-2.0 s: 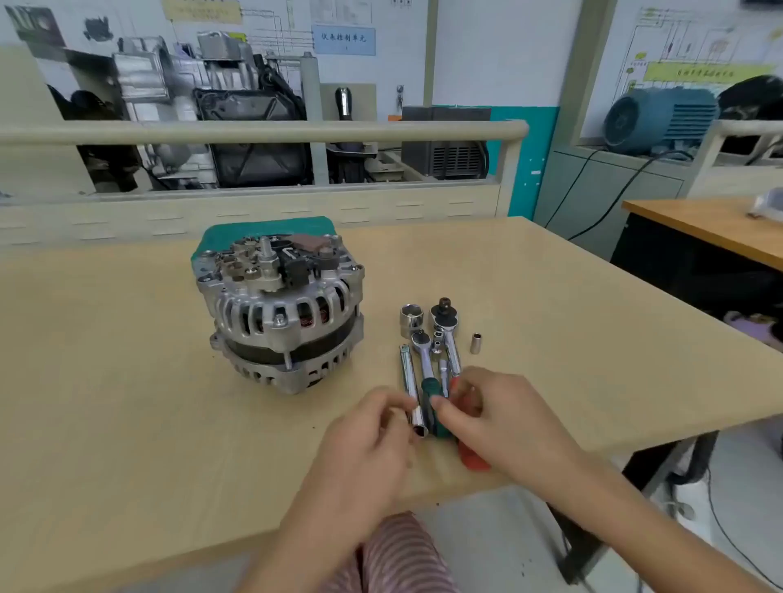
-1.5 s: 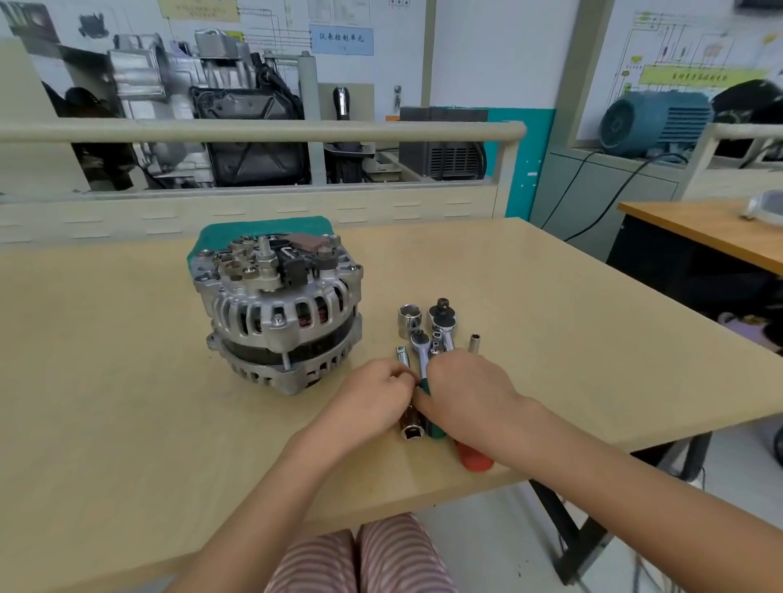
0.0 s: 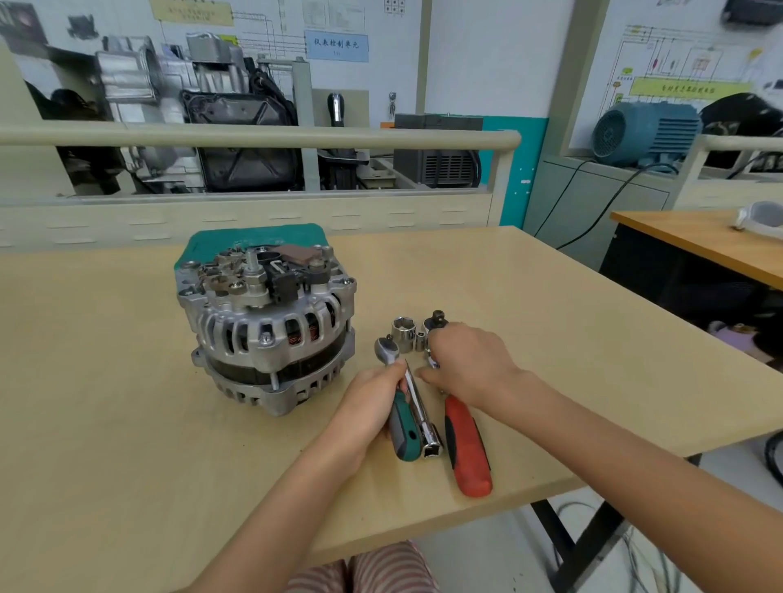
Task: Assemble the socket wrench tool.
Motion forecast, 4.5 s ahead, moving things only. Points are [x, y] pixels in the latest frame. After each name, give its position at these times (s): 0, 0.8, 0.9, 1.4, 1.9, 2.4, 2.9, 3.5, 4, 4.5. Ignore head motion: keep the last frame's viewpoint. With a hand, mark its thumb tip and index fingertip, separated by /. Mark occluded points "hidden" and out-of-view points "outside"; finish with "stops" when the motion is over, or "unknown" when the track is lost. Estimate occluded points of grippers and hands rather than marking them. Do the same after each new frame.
green-handled ratchet wrench: [398, 401] [395, 405] [393, 406] [392, 406] [353, 398] [336, 374] [321, 376] [312, 389] [307, 396] [260, 385]
short chrome extension bar: [432, 361] [435, 338] [436, 336] [438, 322] [434, 336] [406, 356] [401, 338] [380, 341] [389, 349] [334, 284]
left hand: [404, 356]/[402, 387] [398, 360]/[400, 392] [397, 361]/[400, 392] [396, 360]/[401, 394] [381, 343]/[379, 369] [362, 356]/[378, 302] [355, 353]/[363, 298] [349, 366]/[362, 308] [351, 366]/[361, 305] [301, 294]/[316, 293]
right hand: [417, 359]/[434, 352] [442, 310]/[449, 324] [424, 336]/[443, 335] [423, 332]/[442, 335] [420, 326]/[403, 334] [389, 346]/[368, 340] [385, 320]/[371, 328] [375, 322]/[386, 337] [372, 325]/[377, 333] [390, 283]/[377, 315]

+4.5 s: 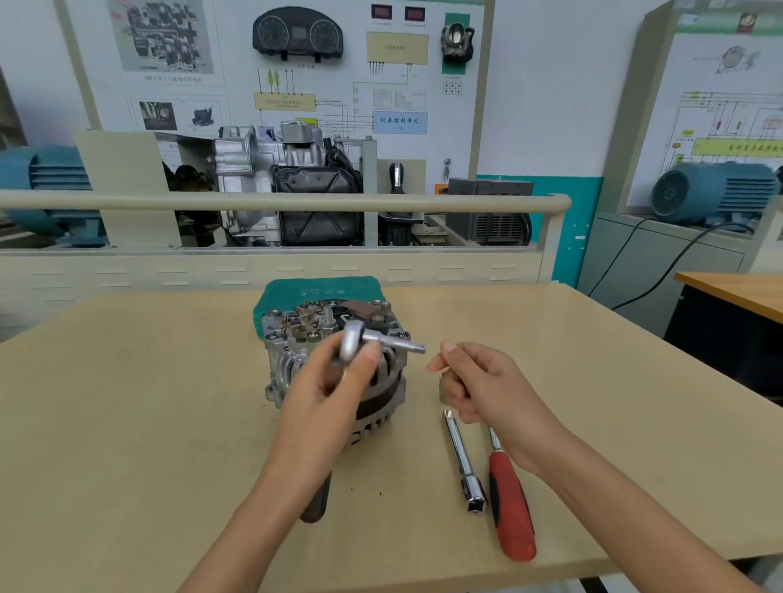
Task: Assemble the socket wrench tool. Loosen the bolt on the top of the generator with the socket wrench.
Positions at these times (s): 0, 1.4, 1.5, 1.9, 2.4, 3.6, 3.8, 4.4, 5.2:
green-handled ratchet wrench: [333, 422] [323, 464] [324, 469] [324, 471] [345, 418] [480, 345] [466, 297] [397, 244] [405, 226]
short chrome extension bar: [398, 342] [379, 374] [381, 377] [383, 378] [391, 384] [419, 285] [400, 267] [377, 287] [366, 288]
small chrome socket: hidden [411, 371] [413, 374] [416, 373] [412, 379] [385, 295] [372, 284] [372, 309] [365, 311]
left hand: [370, 348]/[380, 347] [359, 362]/[356, 384] [360, 364]/[353, 387] [369, 364]/[357, 389] [395, 389]/[388, 397] [284, 302]/[308, 304] [264, 317]/[284, 311] [302, 316]/[318, 312] [324, 292]/[337, 277]
right hand: [441, 340]/[428, 368] [403, 363]/[386, 361] [404, 366]/[387, 363] [407, 365]/[388, 363] [405, 367]/[384, 369] [440, 262]/[432, 282] [397, 227]/[415, 256] [362, 260]/[382, 262] [324, 259]/[363, 264]

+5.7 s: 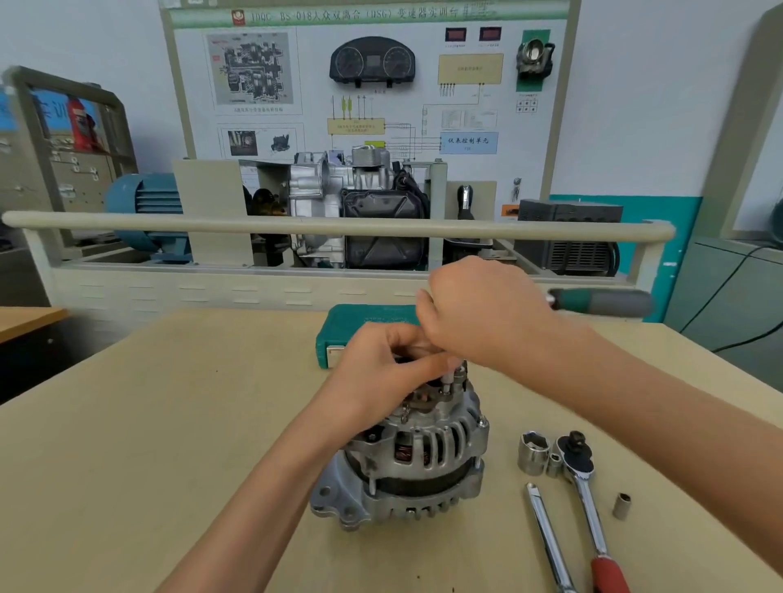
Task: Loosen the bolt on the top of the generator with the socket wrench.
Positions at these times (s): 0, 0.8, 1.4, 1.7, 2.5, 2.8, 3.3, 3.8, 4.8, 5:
green-handled ratchet wrench: [548, 300] [473, 291] [549, 312] [462, 298] [501, 299] [389, 295] [521, 305] [433, 301] [465, 285] [521, 301]
short chrome extension bar: [449, 355] [432, 351] hidden hidden hidden [433, 348] hidden hidden hidden hidden
small chrome socket: [448, 378] [431, 391] hidden hidden hidden [432, 390] hidden hidden hidden hidden
left hand: [454, 360]/[455, 361] [449, 371]/[446, 366] [414, 373]/[418, 395] [440, 370]/[440, 369] [432, 369]/[435, 370] [445, 372]/[439, 371] [413, 364]/[436, 382] [441, 375]/[440, 382] [422, 373]/[420, 383] [412, 364]/[404, 391]
right hand: [415, 288]/[444, 308] [376, 286]/[425, 311] [417, 294]/[415, 288] [399, 288]/[415, 325] [389, 308]/[407, 311] [414, 275]/[420, 317] [385, 315]/[417, 305] [400, 302]/[399, 318] [396, 315]/[401, 307] [383, 323]/[417, 305]

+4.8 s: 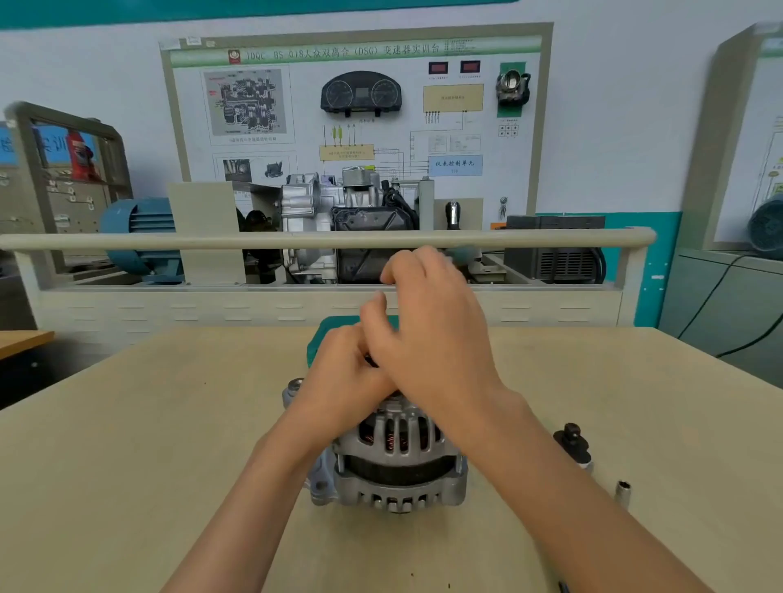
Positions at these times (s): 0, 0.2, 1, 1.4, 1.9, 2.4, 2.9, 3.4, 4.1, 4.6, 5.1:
green-handled ratchet wrench: [447, 263] [502, 274] [506, 272] [360, 276] [488, 278] [442, 281] [373, 279] [501, 273] [511, 278] [357, 275] [517, 291]
left hand: [409, 355]/[407, 366] [399, 349]/[391, 372] [400, 346]/[408, 342] [428, 345]/[411, 371] [414, 355]/[419, 340] [407, 355]/[407, 367] [429, 354]/[420, 374] [405, 351]/[407, 342] [399, 355]/[406, 360] [428, 344]/[405, 378] [425, 352]/[437, 367]
right hand: [380, 294]/[386, 288] [367, 301]/[401, 285] [381, 298]/[401, 283] [398, 244]/[414, 294] [379, 292]/[393, 290] [364, 286]/[366, 300] [389, 248]/[405, 299] [372, 302]/[395, 288] [385, 295]/[402, 292] [413, 233]/[414, 296] [407, 255]/[416, 251]

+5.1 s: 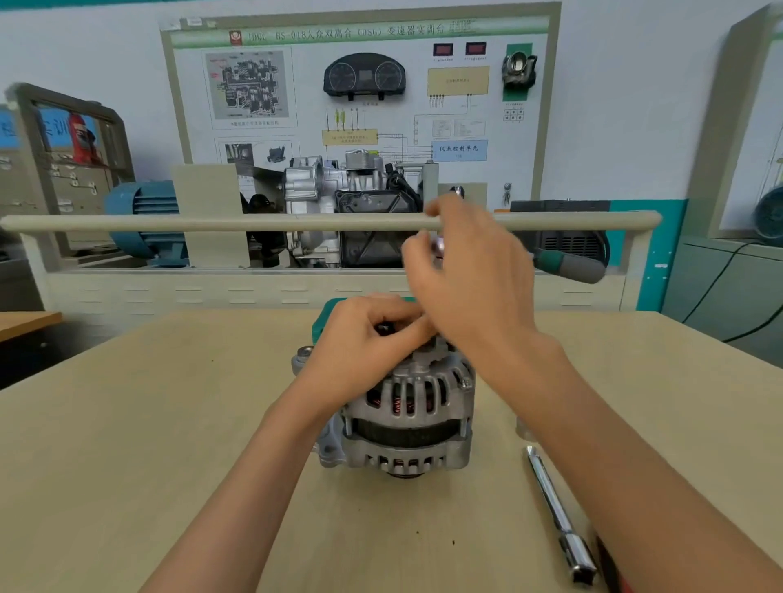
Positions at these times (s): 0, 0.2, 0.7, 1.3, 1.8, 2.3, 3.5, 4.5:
green-handled ratchet wrench: [524, 257] [517, 248] [406, 242] [453, 237] [496, 236] [386, 233] [522, 240] [476, 232]
left hand: [432, 320]/[444, 334] [433, 314]/[429, 331] [435, 310]/[427, 333] [438, 316]/[446, 337] [418, 327]/[440, 357] [439, 309]/[426, 336] [409, 330]/[400, 360] [427, 321]/[429, 353]
right hand: [416, 221]/[424, 219] [410, 218]/[424, 260] [412, 225]/[388, 260] [396, 214]/[409, 265] [402, 217]/[400, 254] [393, 205]/[424, 259] [396, 232]/[400, 253] [387, 222]/[414, 269]

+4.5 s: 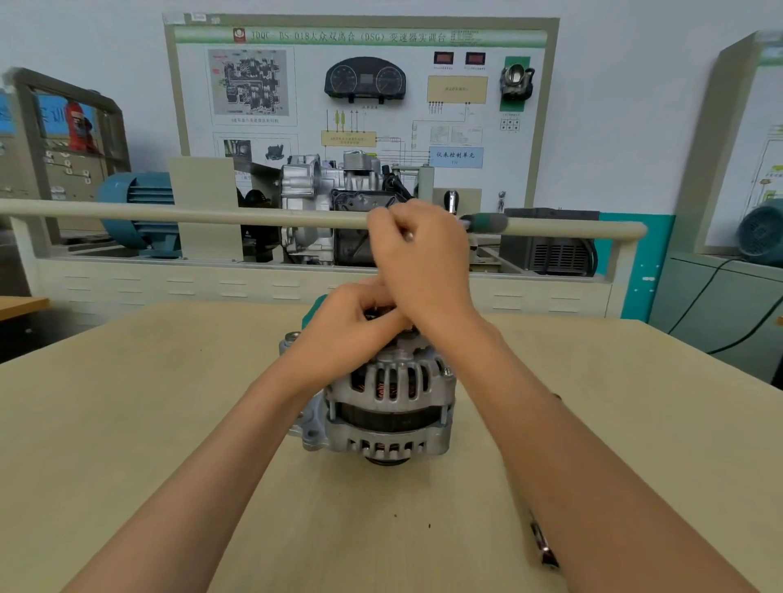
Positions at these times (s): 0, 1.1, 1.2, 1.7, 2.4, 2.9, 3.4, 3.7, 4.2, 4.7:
green-handled ratchet wrench: [461, 224] [418, 225] [475, 234] [404, 228] [394, 231] [446, 227] [501, 228] [402, 225] [465, 218] [496, 233]
short chrome extension bar: hidden [409, 283] [409, 281] [410, 268] [411, 271] [413, 270] [415, 269] [416, 269] hidden hidden
left hand: [413, 310]/[413, 338] [419, 300]/[402, 332] [403, 309]/[390, 334] [425, 296]/[387, 330] [424, 296]/[394, 336] [417, 307]/[423, 329] [400, 312]/[400, 312] [428, 294]/[402, 332] [415, 307]/[419, 330] [405, 310]/[405, 303]
right hand: [378, 211]/[401, 256] [390, 207]/[382, 252] [382, 224]/[389, 250] [403, 195]/[399, 241] [403, 198]/[404, 244] [383, 214]/[395, 251] [365, 229]/[384, 242] [413, 197]/[415, 237] [377, 217]/[390, 255] [377, 239]/[393, 243]

